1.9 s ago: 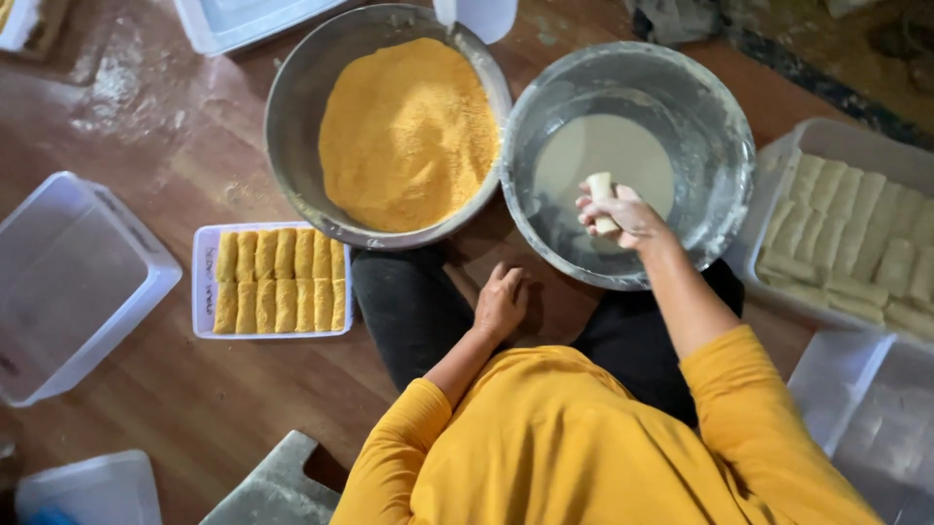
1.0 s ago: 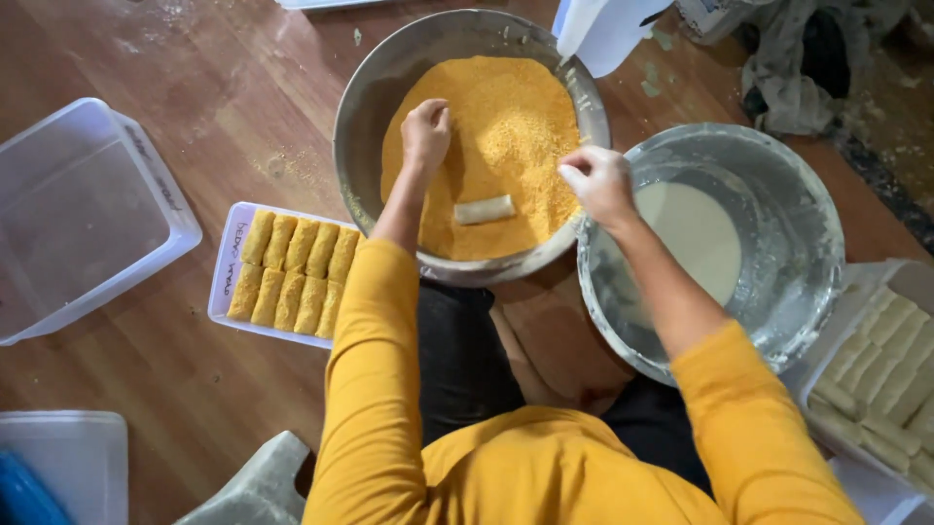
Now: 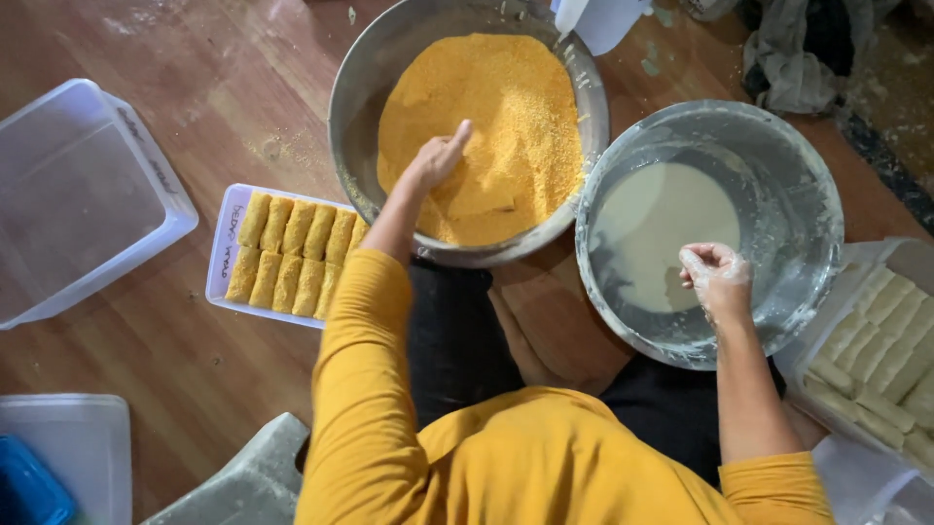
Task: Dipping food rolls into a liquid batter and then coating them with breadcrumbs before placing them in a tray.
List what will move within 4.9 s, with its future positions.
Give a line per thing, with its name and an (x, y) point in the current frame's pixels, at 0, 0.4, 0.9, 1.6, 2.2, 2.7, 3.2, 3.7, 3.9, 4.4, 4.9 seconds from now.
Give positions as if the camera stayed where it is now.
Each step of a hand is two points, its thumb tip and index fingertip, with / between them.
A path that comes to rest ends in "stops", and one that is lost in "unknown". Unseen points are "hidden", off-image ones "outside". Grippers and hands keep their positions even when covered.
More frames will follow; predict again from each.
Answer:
cylindrical food roll: (482, 182) (485, 175) (488, 167) (499, 158) (351, 171) (354, 243) (357, 244) hidden hidden hidden hidden
left hand: (468, 125)/(463, 151) (500, 213)/(488, 166) (507, 192)/(483, 174) (508, 180)/(494, 163) (373, 188)/(364, 177) (364, 259)/(348, 262) (359, 248)/(348, 258) (410, 253)/(407, 256) (406, 243)/(405, 245) (417, 255)/(399, 253) (415, 264)/(414, 252)
right hand: (685, 253)/(688, 251) (681, 266)/(686, 266) (682, 267)/(686, 263) (677, 268)/(682, 267) (667, 270)/(668, 265) (653, 277)/(654, 272) (657, 282)/(658, 277) (727, 280)/(725, 281) (893, 344)/(889, 339) outside outside

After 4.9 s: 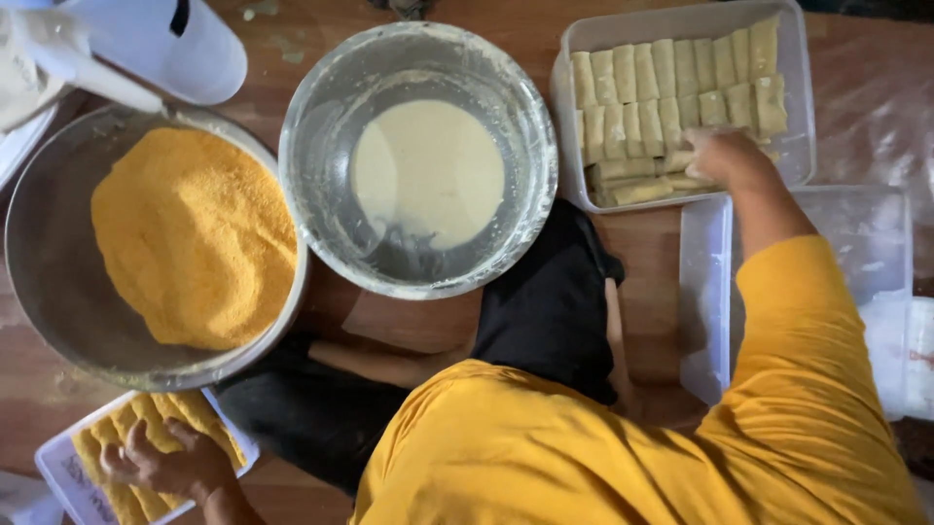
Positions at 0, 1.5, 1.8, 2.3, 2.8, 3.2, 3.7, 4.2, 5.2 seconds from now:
cylindrical food roll: (686, 160) (375, 233) (383, 230) (386, 231) (393, 232) (393, 177) (121, 273) (113, 276) (97, 284)
left hand: (167, 425)/(145, 424) (343, 362)/(337, 343) (345, 363)/(339, 343) (344, 363)/(340, 345) (344, 363)/(339, 348) (296, 368)/(287, 355) (165, 335)/(194, 333) (122, 307)/(146, 295) (145, 286)/(137, 277)
right hand: (704, 172)/(693, 143) (332, 225)/(351, 224) (363, 201)/(369, 208) (368, 221)/(361, 215) (383, 249)/(381, 231) (394, 189)/(389, 169) (153, 222)/(147, 221) (249, 192)/(247, 186) (353, 207)/(353, 203)

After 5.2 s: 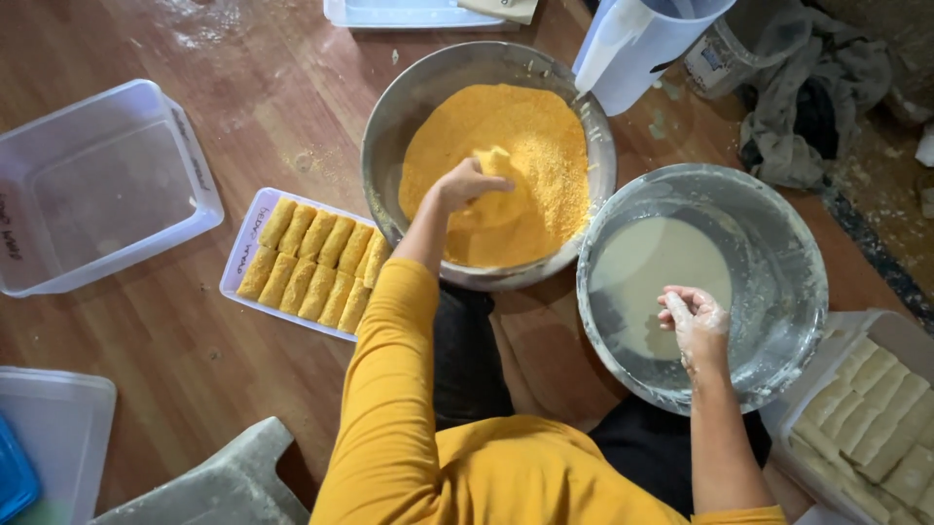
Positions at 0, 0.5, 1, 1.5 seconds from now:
cylindrical food roll: (489, 166) (478, 171) (468, 176) (457, 158)
left hand: (502, 194)/(498, 181) (501, 189)/(469, 170) (468, 164)/(468, 157) (475, 163)/(456, 154)
right hand: (671, 296)/(670, 292) (662, 301)/(662, 297) (654, 305)/(654, 300) (654, 309)/(652, 301)

